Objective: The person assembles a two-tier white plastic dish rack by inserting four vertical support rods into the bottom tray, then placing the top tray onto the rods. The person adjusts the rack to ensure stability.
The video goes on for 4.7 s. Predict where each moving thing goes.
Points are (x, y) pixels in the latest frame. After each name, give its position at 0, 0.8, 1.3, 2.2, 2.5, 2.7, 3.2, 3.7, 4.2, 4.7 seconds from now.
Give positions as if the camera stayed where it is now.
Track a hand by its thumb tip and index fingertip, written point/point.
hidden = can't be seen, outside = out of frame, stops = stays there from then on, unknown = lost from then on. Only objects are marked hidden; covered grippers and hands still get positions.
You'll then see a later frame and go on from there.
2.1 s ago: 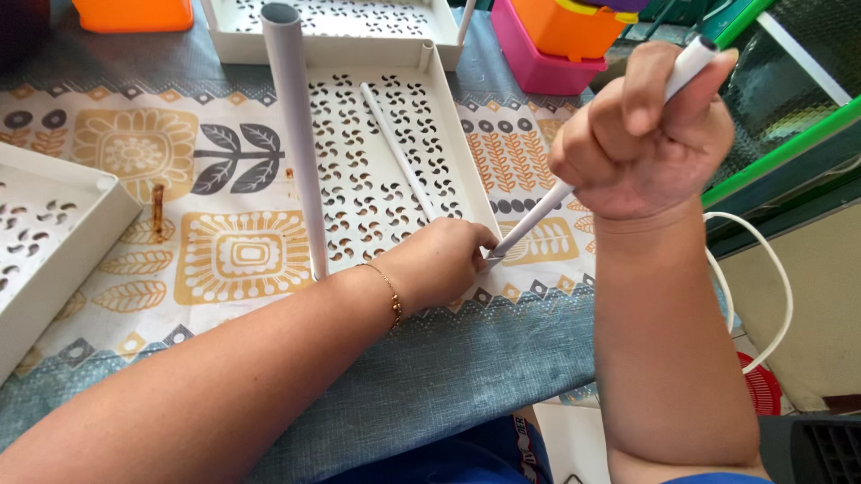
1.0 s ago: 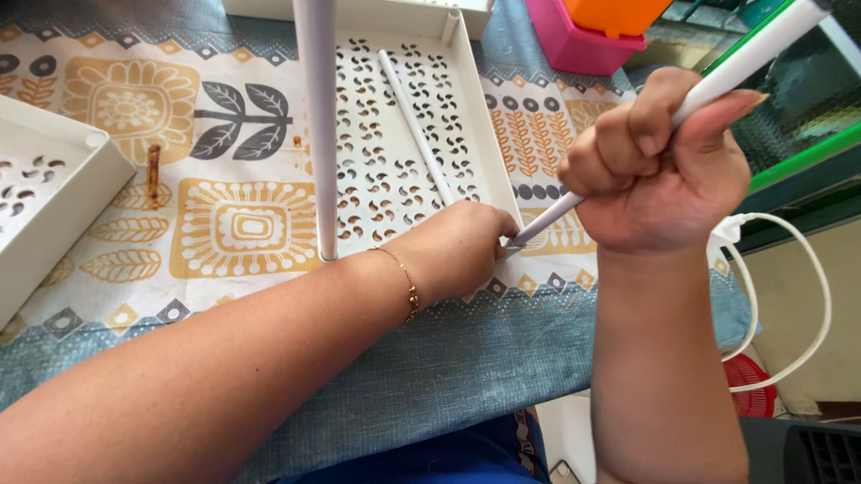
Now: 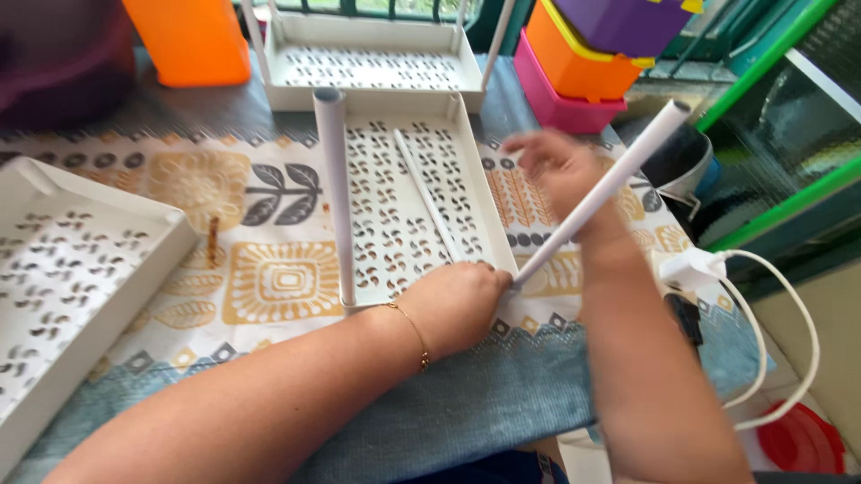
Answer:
white perforated plastic tray: (414, 202) (420, 211) (414, 202) (378, 197) (371, 202) (371, 202) (371, 202) (379, 202) (375, 202) (373, 202)
white support rod: (599, 195) (370, 232) (273, 216) stops
white support rod: (426, 198) (426, 198) (426, 198) (404, 234) (380, 216) (415, 189) (645, 122) (623, 136) (624, 139) (626, 143)
left hand: (489, 301)/(500, 293) (306, 295)/(330, 284) (438, 296)/(435, 281) (399, 238)/(390, 220) (388, 211)/(390, 213) (435, 198)/(437, 194) (493, 237)/(510, 211) (487, 266)/(495, 257) stops
right hand: (532, 167)/(504, 150) (466, 267)/(475, 253) (432, 260)/(424, 239) (461, 263)/(451, 251) (470, 221)/(467, 204) (484, 208)/(480, 184) (595, 142)/(602, 135) (616, 141)/(598, 150) (634, 136)/(602, 168) (629, 147)/(601, 178)

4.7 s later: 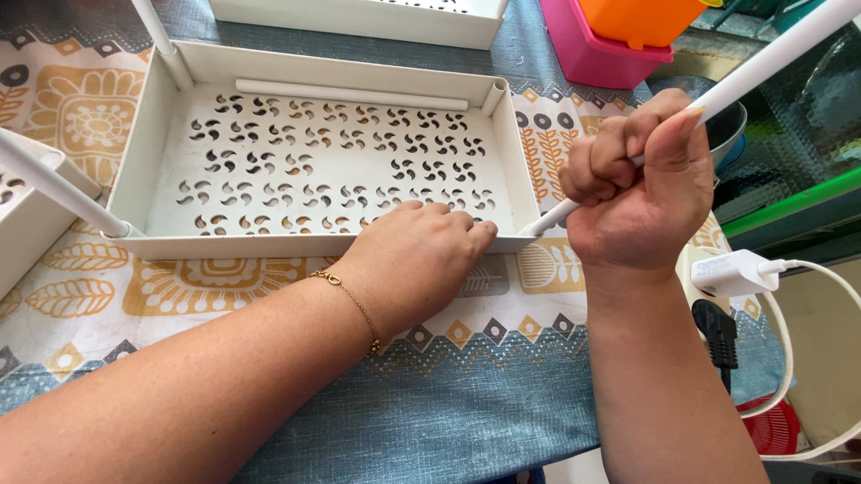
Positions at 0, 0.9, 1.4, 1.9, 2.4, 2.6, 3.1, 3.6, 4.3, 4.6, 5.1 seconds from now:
white support rod: (689, 116) (693, 113) (688, 113) (688, 114) (684, 102) (673, 115) (651, 116) (640, 118) (627, 118) (625, 119) (606, 89)
left hand: (464, 256)/(479, 239) (462, 255)/(477, 238) (460, 257)/(477, 241) (461, 254)/(474, 242) (464, 248)/(478, 237) (465, 249)/(473, 240) (464, 246)/(470, 238) (464, 245)/(466, 239) (457, 242)/(465, 235) (455, 241)/(464, 234) (485, 213)/(503, 165)
right hand: (699, 123)/(638, 163) (682, 129)/(627, 170) (674, 133)/(623, 176) (669, 132)/(618, 171) (690, 137)/(604, 175) (686, 128)/(608, 185) (665, 131)/(588, 158) (653, 128)/(592, 153) (637, 136)/(578, 158) (634, 131)/(591, 152) (518, 127)/(525, 122)

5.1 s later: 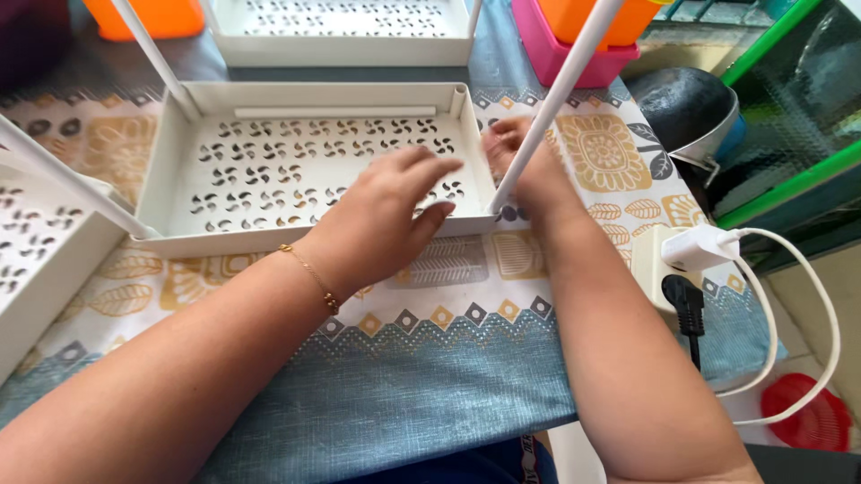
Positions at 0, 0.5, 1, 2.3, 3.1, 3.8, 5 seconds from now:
white perforated plastic tray: (320, 168) (312, 159) (293, 164) (300, 155) (305, 157) (311, 163) (321, 175)
white support rod: (558, 91) (543, 88) (513, 88) (532, 83) (525, 84) (549, 94) (557, 128)
left hand: (449, 209)/(460, 165) (583, 168)/(544, 139) (562, 118)/(518, 140) (581, 114)/(538, 138) (575, 124)/(515, 129) (625, 82)/(588, 124) (542, 198)/(557, 174)
right hand: (483, 134)/(492, 129) (496, 116)/(476, 124) (465, 137)/(463, 120) (464, 134)/(470, 104) (453, 139)/(458, 111) (493, 109)/(473, 94) (494, 129)/(486, 116)

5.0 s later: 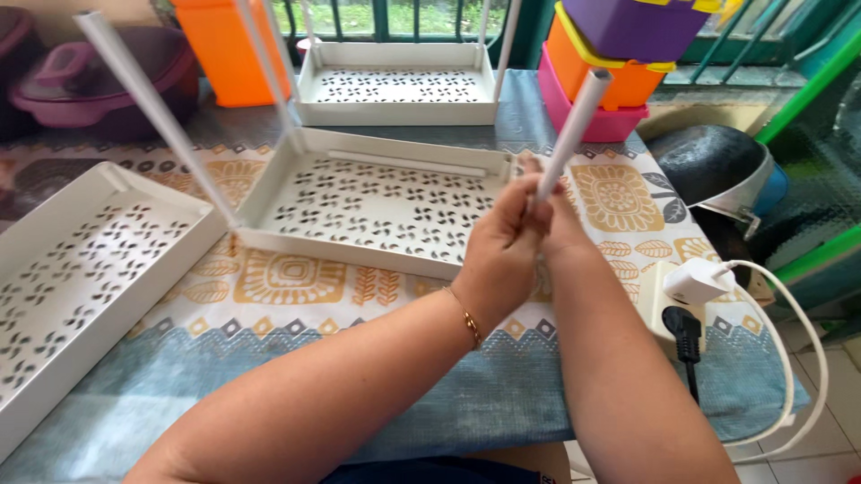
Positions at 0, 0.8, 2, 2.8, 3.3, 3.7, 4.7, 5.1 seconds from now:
white perforated plastic tray: (390, 204) (417, 226) (416, 200) (416, 200) (430, 198) (426, 191) (418, 194) (418, 189)
white support rod: (558, 161) (322, 234) (323, 171) stops
white support rod: (406, 164) (406, 164) (456, 203) (509, 127) (547, 145) (514, 163) (477, 165) (482, 150)
left hand: (550, 209)/(560, 193) (363, 273)/(373, 274) (342, 234)/(327, 198) (440, 314)/(457, 284) (489, 255)/(513, 236) (496, 262)/(517, 255) (499, 278)/(514, 269) (499, 276)/(511, 268)
right hand: (523, 170)/(516, 161) (501, 234)/(498, 228) (474, 226)/(481, 206) (536, 160)/(528, 143) (597, 135)/(565, 129) (582, 137)/(554, 146) (568, 172)/(556, 221) (610, 158)/(524, 198)

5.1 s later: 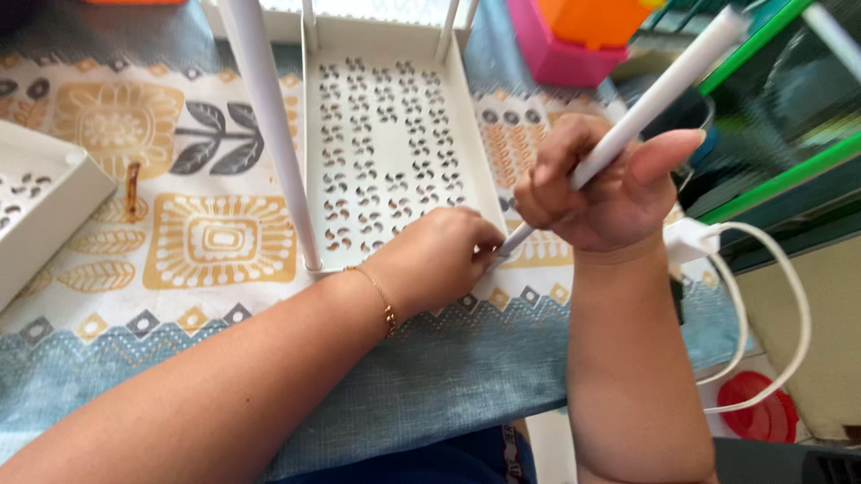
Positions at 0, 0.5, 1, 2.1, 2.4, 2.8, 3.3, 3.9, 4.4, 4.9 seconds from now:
white perforated plastic tray: (393, 145) (399, 152) (402, 165) (398, 160) (393, 157) (393, 157) (391, 163) (397, 163) stops
white support rod: (616, 137) (613, 159) (613, 173) (607, 170) (609, 165) (609, 168) (604, 174) (607, 166) stops
right hand: (697, 138)/(555, 178) (676, 131)/(612, 170) (660, 155)/(608, 143) (603, 190)/(581, 158) (591, 189)/(584, 173) (608, 208)/(576, 170) (611, 203)/(588, 152) (560, 184)/(588, 178) (576, 182)/(576, 180) (573, 189)/(574, 174)

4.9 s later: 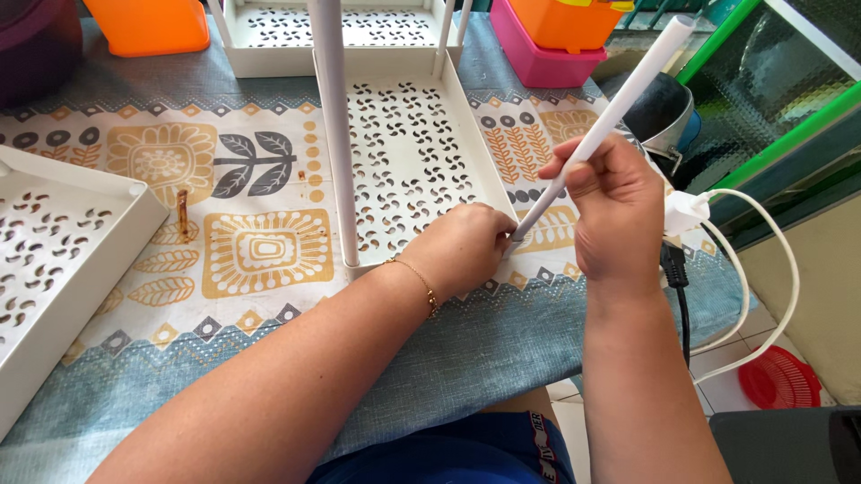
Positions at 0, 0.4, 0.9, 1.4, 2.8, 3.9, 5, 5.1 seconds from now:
left hand: (504, 237)/(515, 235) (504, 235)/(515, 235) (504, 238)/(513, 236) (507, 240)/(507, 241) (503, 243)/(499, 246) stops
right hand: (565, 161)/(565, 149) (579, 160)/(569, 132) (547, 171)/(568, 152) (557, 166)/(564, 157) (575, 146)/(570, 147) (591, 156)/(566, 145) (582, 161)/(579, 138) (570, 159)/(564, 148)

